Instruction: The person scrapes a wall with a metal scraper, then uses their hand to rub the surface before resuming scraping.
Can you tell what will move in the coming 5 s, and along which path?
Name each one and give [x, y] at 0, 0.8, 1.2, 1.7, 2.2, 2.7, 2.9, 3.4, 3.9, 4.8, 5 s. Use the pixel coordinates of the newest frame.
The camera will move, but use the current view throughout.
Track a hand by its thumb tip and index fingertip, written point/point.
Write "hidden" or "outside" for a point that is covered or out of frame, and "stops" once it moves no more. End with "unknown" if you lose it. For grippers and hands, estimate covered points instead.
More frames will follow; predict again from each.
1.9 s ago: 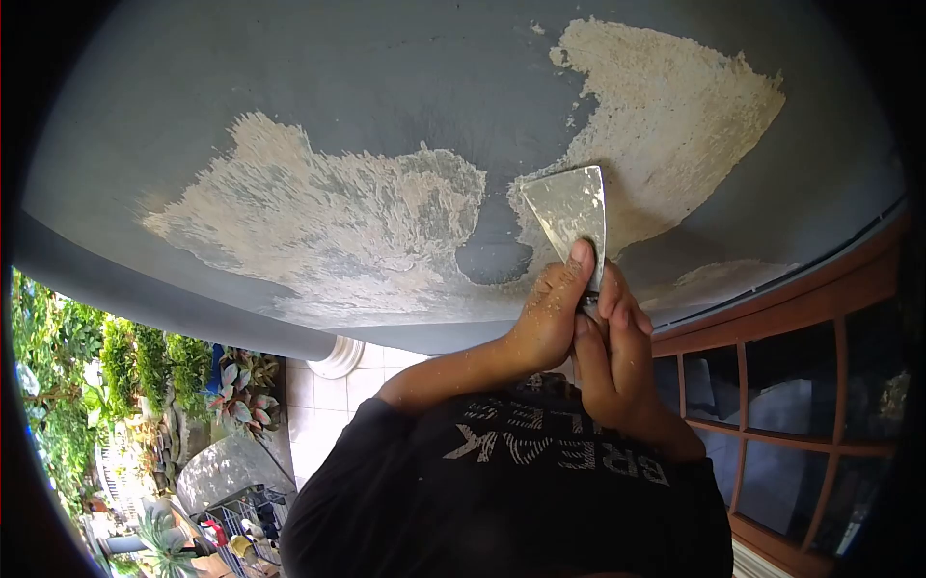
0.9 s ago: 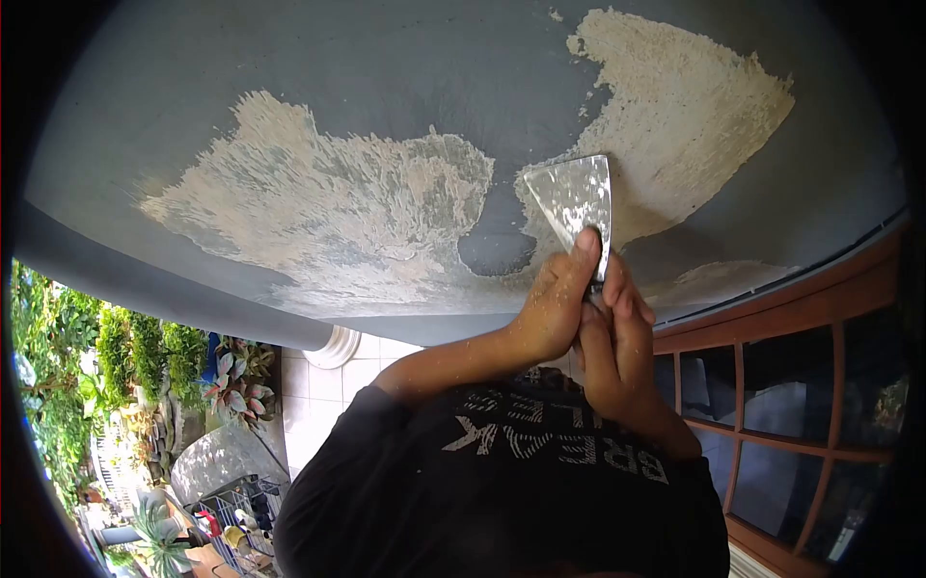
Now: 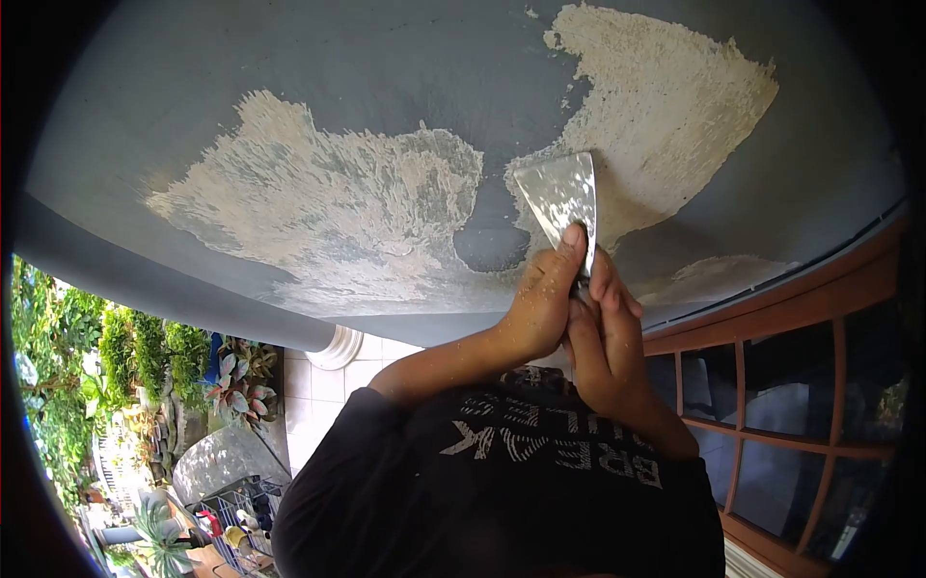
metal paint scraper: [566, 204] [569, 191] [561, 171] [570, 198] [554, 172] [562, 198] [559, 191] [561, 191] [549, 187] [560, 195] [561, 203]
left hand: [569, 220]/[592, 290] [570, 211]/[598, 284] [562, 196]/[592, 273] [574, 212]/[598, 284] [552, 202]/[589, 278] [562, 214]/[594, 285] [558, 214]/[588, 293] [552, 210]/[587, 288] [542, 206]/[582, 284] [555, 218]/[590, 291] [559, 221]/[591, 295]
right hand: [578, 308]/[577, 263] [579, 302]/[580, 273] [569, 295]/[571, 265] [584, 300]/[587, 275] [569, 290]/[566, 252] [577, 303]/[576, 263] [572, 307]/[574, 261] stops

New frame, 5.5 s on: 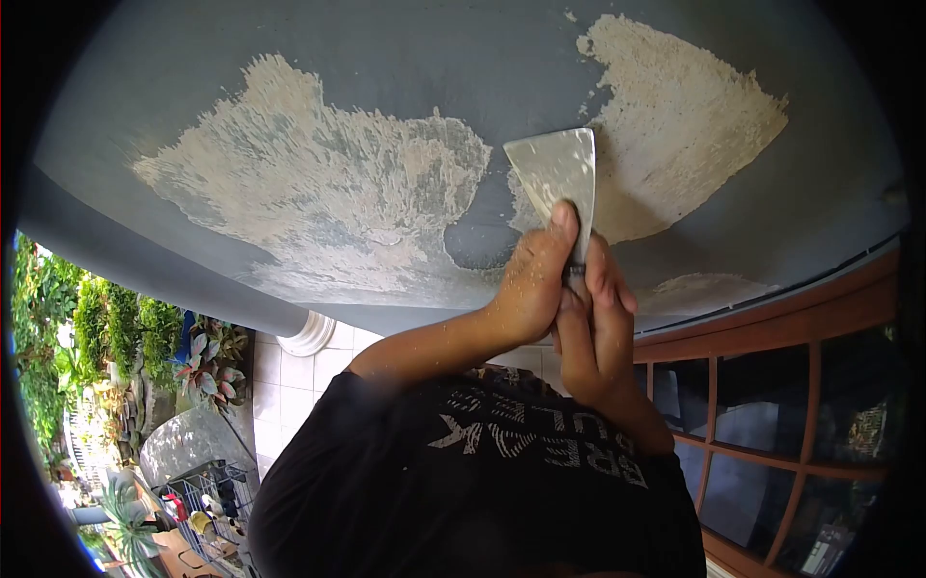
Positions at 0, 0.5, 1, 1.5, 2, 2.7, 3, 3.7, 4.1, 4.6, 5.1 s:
metal paint scraper: [560, 182] [565, 194] [565, 196] [564, 207] [581, 183] [584, 203] [578, 198] [560, 204] [563, 220] [562, 225] [559, 212]
left hand: [556, 201]/[585, 285] [558, 206]/[586, 288] [564, 213]/[588, 294] [560, 222]/[582, 299] [577, 206]/[596, 288] [581, 224]/[594, 298] [573, 219]/[590, 295] [556, 222]/[577, 297] [559, 234]/[579, 307] [557, 240]/[589, 308] [557, 231]/[579, 305]

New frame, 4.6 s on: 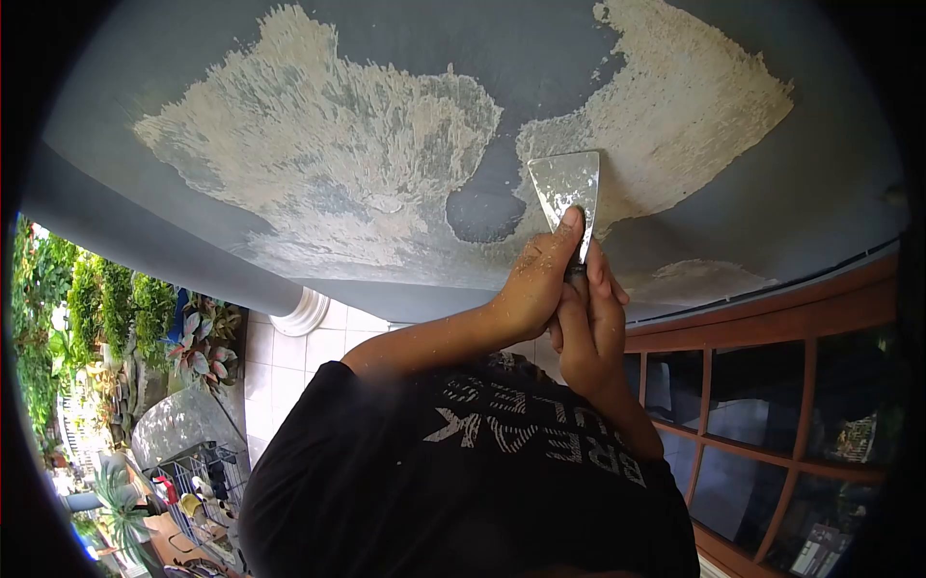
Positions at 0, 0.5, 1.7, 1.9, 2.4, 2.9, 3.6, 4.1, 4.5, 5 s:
metal paint scraper: [569, 194] [566, 180] [568, 166] [565, 167] [572, 170] [564, 164] [574, 167] [560, 167] [542, 148] [549, 164]
left hand: [563, 208]/[593, 279] [564, 198]/[584, 274] [559, 181]/[591, 263] [561, 185]/[593, 269] [560, 183]/[592, 266] [554, 176]/[591, 259] [564, 182]/[602, 267] [552, 175]/[588, 266] [529, 160]/[578, 239] [542, 178]/[577, 264]
right hand: [567, 294]/[567, 256] [563, 289]/[567, 249] [570, 280]/[582, 231] [568, 287]/[580, 237] [570, 283]/[580, 237] [575, 278]/[577, 231] [577, 281]/[579, 242] [569, 282]/[573, 232] [563, 270]/[565, 225] [561, 280]/[563, 236]

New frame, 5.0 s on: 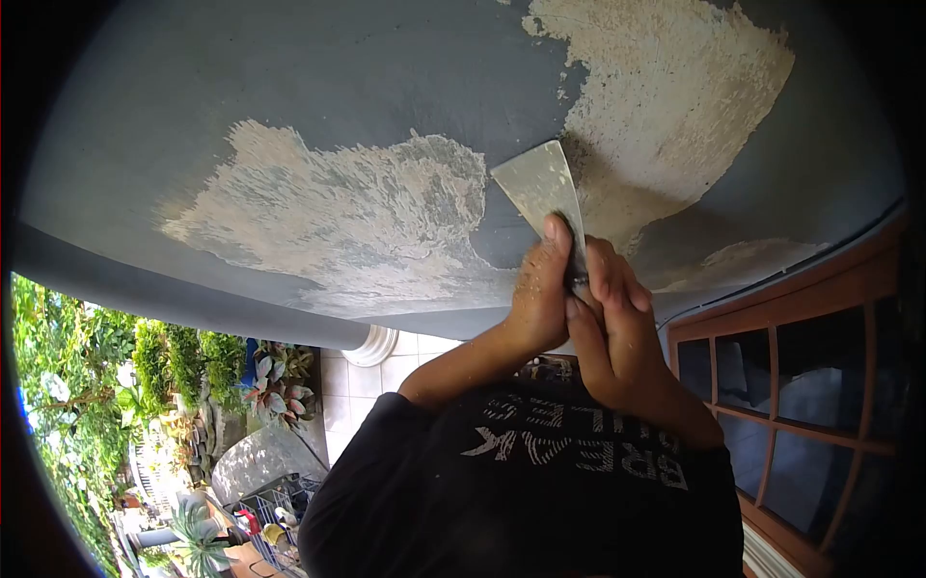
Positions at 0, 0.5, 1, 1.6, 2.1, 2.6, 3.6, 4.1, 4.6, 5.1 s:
metal paint scraper: [546, 195] [560, 197] [565, 203] [561, 197] [559, 198] [560, 197] [564, 196] [562, 195] [559, 191] [547, 176]
left hand: [537, 215]/[592, 294] [553, 218]/[602, 297] [560, 221]/[603, 301] [547, 213]/[596, 296] [553, 217]/[597, 293] [553, 213]/[601, 287] [563, 216]/[608, 294] [558, 216]/[608, 290] [551, 208]/[601, 282] [543, 194]/[599, 265]
right hand: [580, 311]/[577, 265] [590, 314]/[588, 265] [592, 322]/[592, 268] [586, 321]/[584, 280] [589, 317]/[583, 276] [592, 310]/[589, 267] [597, 315]/[595, 269] [593, 310]/[595, 265] [585, 303]/[587, 258] [578, 286]/[579, 247]

